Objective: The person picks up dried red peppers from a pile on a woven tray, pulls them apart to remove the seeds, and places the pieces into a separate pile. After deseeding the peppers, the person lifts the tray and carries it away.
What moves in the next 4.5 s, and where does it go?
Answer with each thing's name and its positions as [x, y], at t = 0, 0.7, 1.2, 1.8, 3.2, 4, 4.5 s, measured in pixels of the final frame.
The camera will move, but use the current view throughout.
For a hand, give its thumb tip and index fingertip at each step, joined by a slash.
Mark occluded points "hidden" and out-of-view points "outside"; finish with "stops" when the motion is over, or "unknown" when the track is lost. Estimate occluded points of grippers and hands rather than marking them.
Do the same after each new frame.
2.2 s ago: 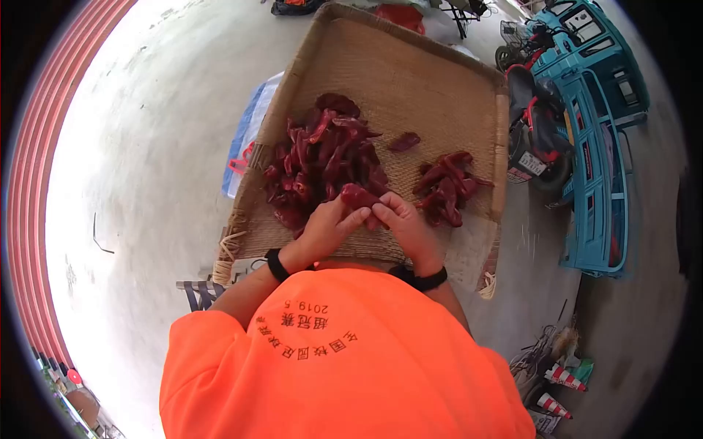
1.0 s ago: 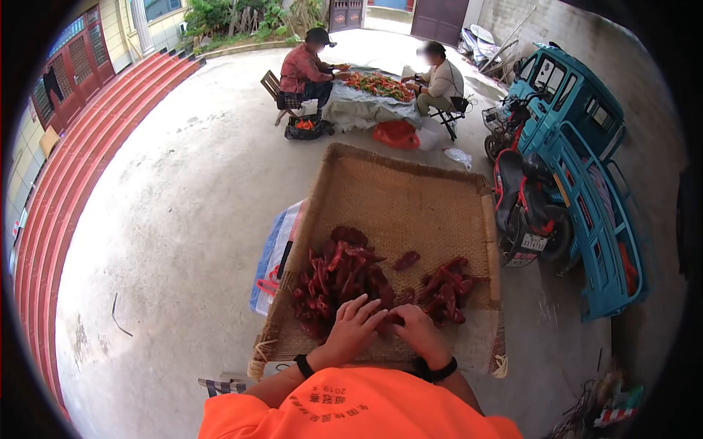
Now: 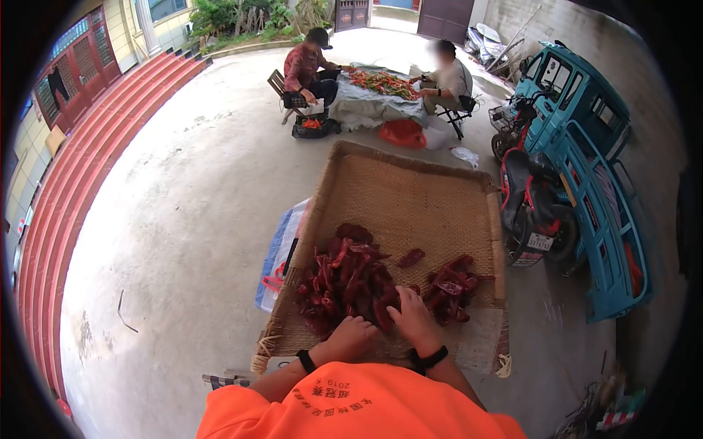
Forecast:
dried red pepper: hidden hidden hidden hidden hidden [376, 327] [403, 309]
left hand: [369, 340]/[371, 337] [372, 339]/[373, 335] [374, 323]/[374, 311] [372, 331]/[378, 320] [373, 320]/[371, 318] [375, 316]/[372, 311] [374, 326]/[374, 320]
right hand: [390, 307]/[400, 288] [377, 298]/[379, 293] [381, 313]/[381, 310] [408, 312]/[414, 302] [433, 309]/[437, 306] [378, 328]/[378, 323] [427, 319]/[432, 311]

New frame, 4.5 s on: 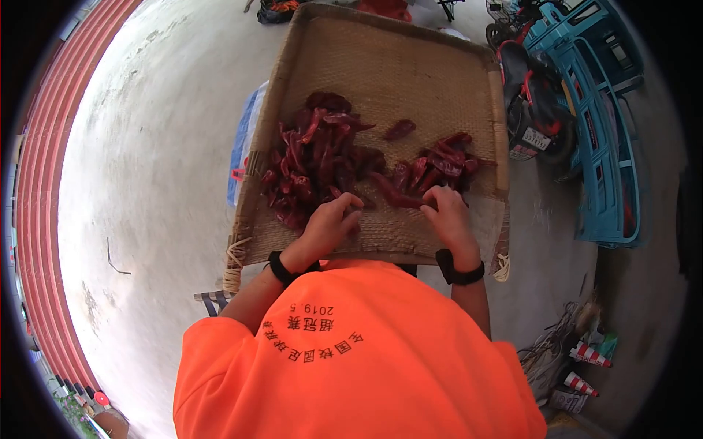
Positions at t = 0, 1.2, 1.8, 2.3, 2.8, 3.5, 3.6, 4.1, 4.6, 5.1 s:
dried red pepper: hidden [375, 207] [385, 194] hidden hidden hidden hidden hidden hidden hidden
dried red pepper: hidden hidden hidden [384, 213] [367, 175] hidden hidden hidden hidden hidden
dried red pepper: hidden hidden hidden hidden hidden [333, 125] [334, 136] [357, 184] [388, 207] hidden
left hand: [359, 215]/[358, 208] [369, 223]/[365, 216] [359, 223]/[359, 216] [366, 228]/[362, 219] [350, 228]/[354, 224] [341, 237]/[344, 229] [334, 228]/[335, 214] [363, 199]/[357, 180] [382, 228]/[376, 225] [357, 226]/[355, 214]
right hand: [423, 206]/[428, 196] [378, 210]/[381, 205] [396, 206]/[403, 194] [382, 220]/[385, 208] [374, 183]/[368, 167] [339, 134]/[338, 109] [336, 146]/[339, 120] [364, 181]/[352, 173] [399, 203]/[395, 194] [377, 162]/[375, 143]

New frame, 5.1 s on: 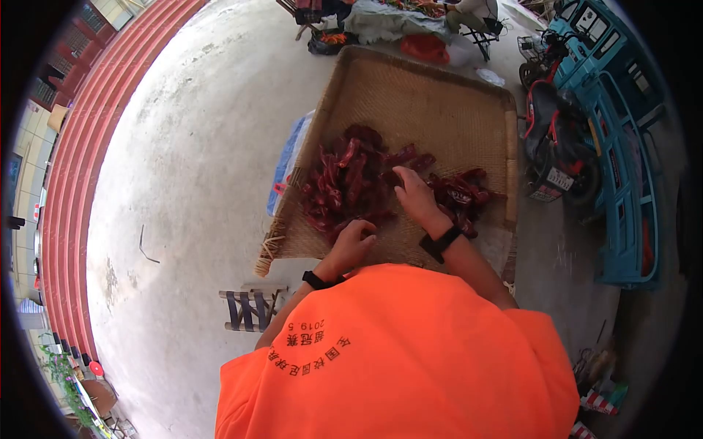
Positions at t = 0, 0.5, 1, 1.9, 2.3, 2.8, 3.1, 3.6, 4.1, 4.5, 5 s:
dried red pepper: [391, 178] [379, 207] hidden hidden hidden hidden hidden hidden hidden hidden hidden
dried red pepper: hidden hidden hidden hidden [382, 239] [426, 204] hidden hidden hidden hidden hidden
dried red pepper: hidden hidden hidden hidden hidden [375, 226] [371, 229] [372, 231] [437, 183] [433, 174] [433, 174]
dried red pepper: hidden hidden hidden hidden hidden hidden hidden hidden hidden [389, 203] [386, 230]
left hand: [374, 238]/[374, 229] [371, 221]/[366, 208] [372, 235]/[372, 225] [374, 221]/[372, 200] [378, 247]/[374, 238] [348, 243]/[348, 236] [352, 239]/[351, 228] [362, 234]/[360, 232] [362, 234]/[365, 230] [364, 241]/[368, 233] [372, 242]/[367, 238]
right hand: [396, 186]/[395, 171] [375, 214]/[372, 204] [412, 205]/[416, 202] [412, 186]/[413, 176] [386, 244]/[386, 239] [419, 212]/[426, 195] [380, 233]/[378, 222] [378, 238]/[378, 234] [443, 197]/[447, 183] [394, 204]/[390, 194] [395, 233]/[393, 226]

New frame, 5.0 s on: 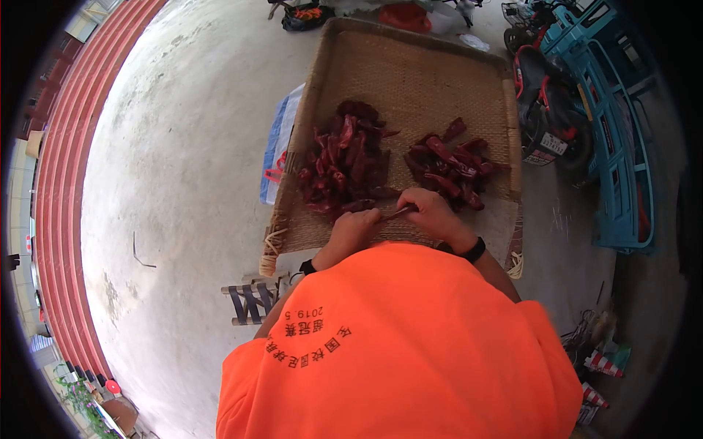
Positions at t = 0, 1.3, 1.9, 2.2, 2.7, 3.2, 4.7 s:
dried red pepper: hidden hidden [383, 192] [383, 193] [378, 209] [414, 161] hidden
left hand: [381, 225]/[375, 221] [370, 215]/[367, 208] [360, 222]/[360, 211] [363, 219]/[359, 210] [370, 211]/[367, 206] [371, 226]/[372, 219] [380, 215]/[376, 206]
right hand: [406, 214]/[404, 207] [387, 210]/[388, 205] [392, 197]/[393, 185] [388, 203]/[388, 192] [386, 216]/[388, 212] [414, 173]/[414, 153] [407, 215]/[405, 210]

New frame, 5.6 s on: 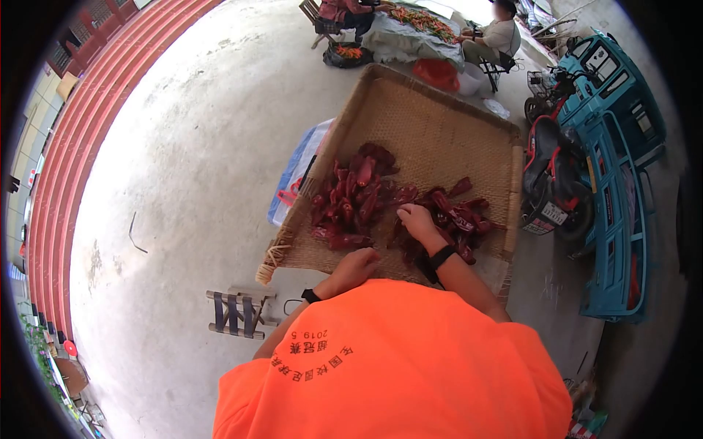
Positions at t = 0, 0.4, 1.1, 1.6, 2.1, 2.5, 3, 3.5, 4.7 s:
dried red pepper: hidden [403, 202] [391, 256] [382, 248] hidden hidden hidden hidden hidden
dried red pepper: hidden hidden hidden hidden hidden [382, 186] [390, 184] [382, 230] hidden
left hand: [374, 265]/[376, 258] [378, 263]/[378, 256] [389, 268]/[391, 243] [377, 259]/[377, 252] [381, 263]/[386, 246] [396, 265]/[399, 253] [377, 236]/[380, 222] [379, 242]/[380, 226] [368, 254]/[372, 247]
right hand: [398, 212]/[397, 208] [414, 204]/[415, 192] [387, 265]/[388, 252] [392, 245]/[396, 239] [398, 193]/[403, 177] [379, 193]/[383, 178] [387, 191]/[395, 178] [378, 234]/[376, 220] [386, 164]/[388, 153]

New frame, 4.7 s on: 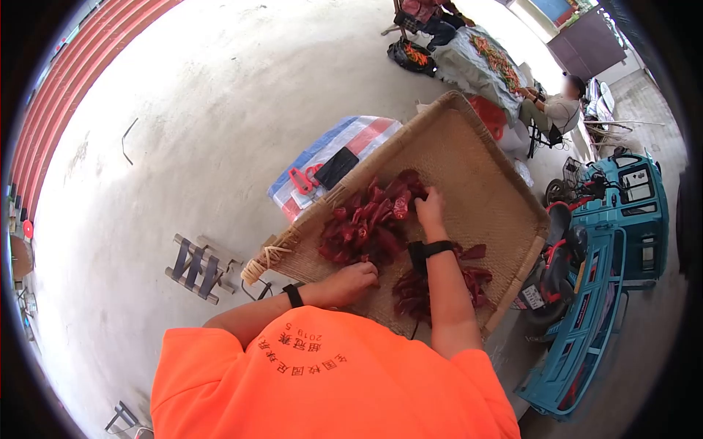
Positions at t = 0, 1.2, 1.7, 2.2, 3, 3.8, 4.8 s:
dried red pepper: [417, 191] [406, 286] [453, 256] hidden hidden hidden hidden
dried red pepper: hidden [428, 191] [428, 191] [415, 183] [388, 255] [445, 301] hidden
left hand: [368, 289]/[375, 284] [394, 288]/[389, 281] [377, 290]/[381, 284] [367, 301]/[375, 294] [378, 257]/[386, 253] [394, 296]/[393, 294] [365, 288]/[368, 283]
right hand: [420, 199]/[426, 188] [408, 292]/[412, 284] [446, 261]/[459, 250] [413, 186]/[418, 178] [390, 259]/[391, 251] [445, 297]/[453, 290] [409, 215]/[415, 204]

